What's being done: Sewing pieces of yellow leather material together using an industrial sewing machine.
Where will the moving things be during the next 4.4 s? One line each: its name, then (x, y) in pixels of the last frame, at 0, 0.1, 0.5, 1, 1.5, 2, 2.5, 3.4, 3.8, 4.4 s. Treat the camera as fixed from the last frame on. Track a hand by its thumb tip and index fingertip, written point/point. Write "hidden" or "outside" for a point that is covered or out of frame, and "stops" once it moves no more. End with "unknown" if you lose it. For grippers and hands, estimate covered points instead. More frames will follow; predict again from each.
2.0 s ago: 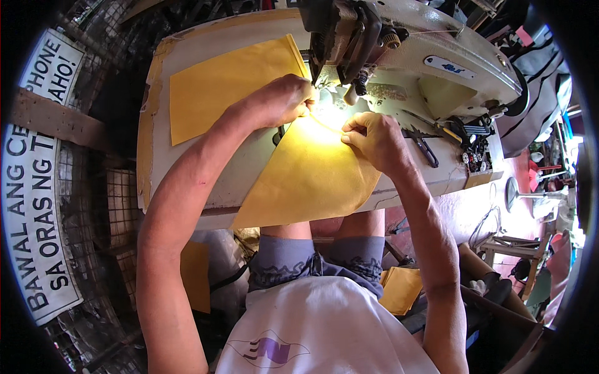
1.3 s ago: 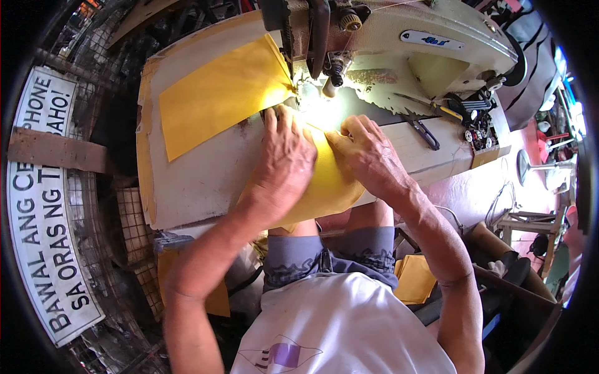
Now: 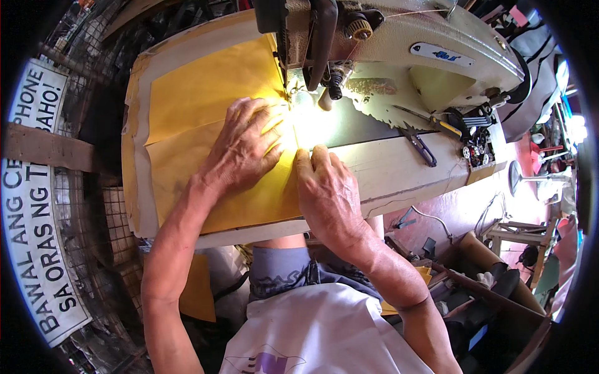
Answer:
yellow leather piece: (223, 176) (220, 175) (222, 168) stops
left hand: (282, 145)/(289, 123) (281, 146)/(290, 125) (279, 140)/(288, 121) (293, 164)/(297, 141) (297, 177)/(300, 161) (296, 175)/(301, 159) (292, 182)/(306, 169) (295, 195)/(307, 179) (292, 198)/(307, 183) (291, 196)/(306, 184)
right hand: (307, 182)/(309, 162) (306, 182)/(308, 162) (303, 169)/(301, 147) (316, 175)/(321, 178) (307, 203)/(313, 191) (314, 213)/(318, 183) (314, 215)/(316, 187) (324, 209)/(322, 190) (319, 211)/(314, 191) (320, 215)/(316, 196)

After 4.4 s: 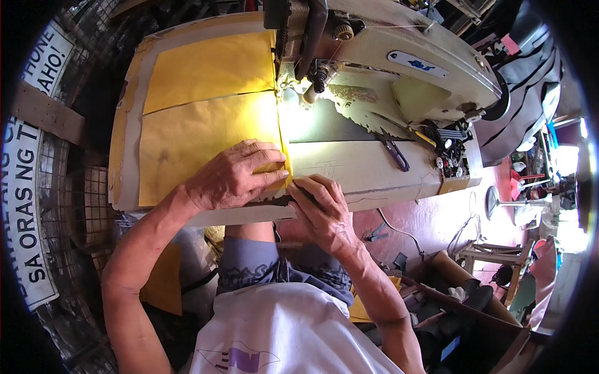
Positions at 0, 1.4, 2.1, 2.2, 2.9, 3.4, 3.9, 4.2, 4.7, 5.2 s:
yellow leather piece: (210, 70) (217, 30) (211, 47) (213, 47) (212, 43) (107, 14) (78, 260) (91, 270) (123, 275) (123, 275)
yellow leather piece: (212, 148) (212, 88) (206, 80) stops
yellow leather piece: (163, 280) (163, 280) (163, 280) (163, 280) (163, 280) (163, 280) (163, 280) (163, 280) (161, 277) (99, 244)
dark thread snips: (395, 153) (395, 153) (337, 86) (329, 78) (283, 39) (373, 150) (387, 153) stops
left hand: (270, 185)/(286, 174) (256, 119)/(273, 106) (258, 37)/(257, 29) (261, 38)/(259, 28) (261, 37)/(260, 27) (79, 12)/(89, 5) (63, 271)/(64, 266) (92, 281)/(89, 276) (188, 269)/(173, 260) (89, 261)/(87, 251)
right hand: (296, 206)/(294, 185) (285, 150)/(285, 126) (366, 105)/(360, 88) (336, 62)/(330, 49) (292, 44)/(290, 37) (371, 164)/(376, 143) (319, 146)/(316, 134) (326, 144)/(323, 133) (325, 143)/(322, 131) (321, 144)/(318, 134)

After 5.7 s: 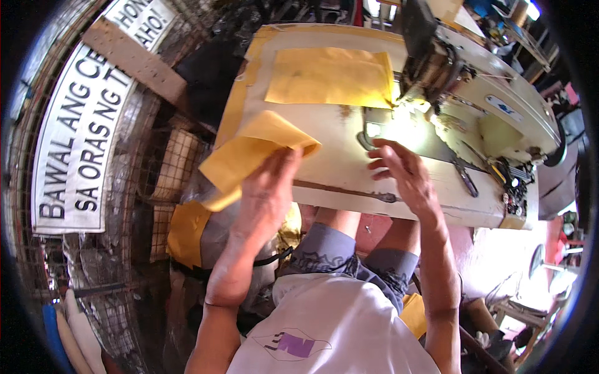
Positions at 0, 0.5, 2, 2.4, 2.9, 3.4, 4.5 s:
yellow leather piece: (255, 153) (348, 159) (430, 164) (337, 170) (380, 164) (381, 161) (385, 162)
left hand: (280, 170)/(290, 146) (289, 124)/(287, 99) (293, 158)/(302, 135) (349, 125)/(353, 124) (374, 117)/(376, 113) (375, 121)/(381, 117) (381, 128)/(382, 120)
right hand: (388, 148)/(376, 143) (393, 164)/(378, 152) (434, 231)/(454, 211) (410, 154)/(396, 141) (412, 163)/(417, 151) (412, 159)/(411, 148) (403, 159)/(409, 156)

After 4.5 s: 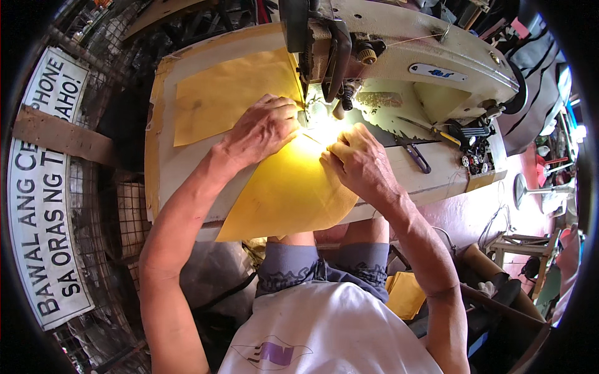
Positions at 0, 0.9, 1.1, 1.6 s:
left hand: (295, 133)/(295, 123) (296, 123)/(301, 118) (299, 122)/(296, 115) (303, 124)/(302, 115)
right hand: (329, 158)/(335, 153) (334, 144)/(340, 139) (334, 144)/(338, 137) (339, 144)/(337, 136)

